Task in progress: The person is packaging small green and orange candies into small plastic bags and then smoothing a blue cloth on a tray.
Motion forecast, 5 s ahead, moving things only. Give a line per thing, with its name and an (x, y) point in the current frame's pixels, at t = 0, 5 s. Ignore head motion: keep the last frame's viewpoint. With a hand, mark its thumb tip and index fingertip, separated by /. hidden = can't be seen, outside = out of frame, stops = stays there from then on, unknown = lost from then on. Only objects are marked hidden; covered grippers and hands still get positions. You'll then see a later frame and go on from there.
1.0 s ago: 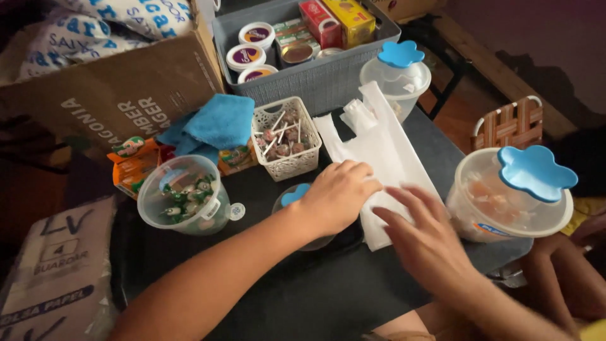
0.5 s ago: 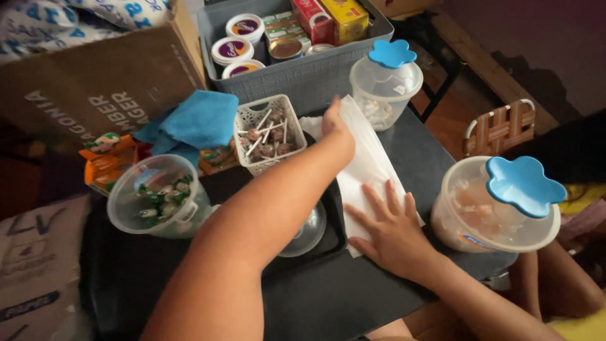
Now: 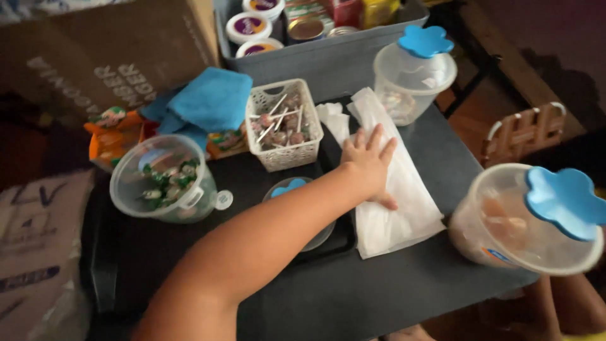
left hand: (398, 209)/(393, 142) (229, 302)/(236, 294)

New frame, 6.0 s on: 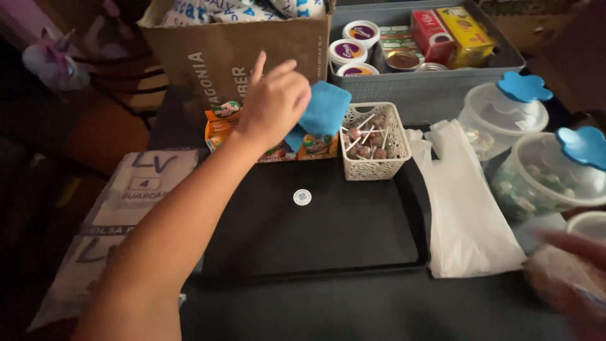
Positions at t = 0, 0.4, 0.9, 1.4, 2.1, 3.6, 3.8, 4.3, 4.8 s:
blue cloth: (317, 112) (313, 111) (333, 133) (231, 212) (207, 131) (289, 210) (288, 210) (297, 212) (295, 213)
left hand: (305, 90)/(302, 103) (296, 119)/(311, 105) (275, 68)/(265, 63) (236, 103)/(215, 106) (89, 114)/(61, 114) (246, 235)/(260, 204) (259, 241)/(252, 229) (308, 238)/(304, 203) (280, 204)/(279, 180)
right hand: (567, 278)/(542, 232) (318, 163)/(309, 136) (361, 70)/(346, 60) (285, 148)/(269, 106) (315, 67)/(294, 61) (350, 230)/(331, 209) (330, 267)/(313, 219) (314, 251)/(307, 199) (338, 216)/(325, 176)

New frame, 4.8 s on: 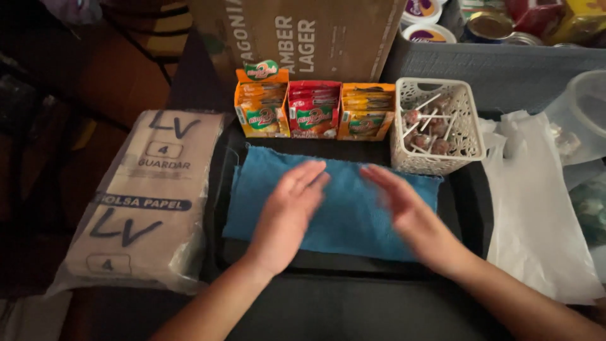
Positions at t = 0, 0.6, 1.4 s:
left hand: (317, 191)/(316, 162) (306, 196)/(319, 177) (340, 241)/(334, 197)
right hand: (396, 223)/(375, 166) (404, 181)/(366, 179) (389, 219)/(392, 201)

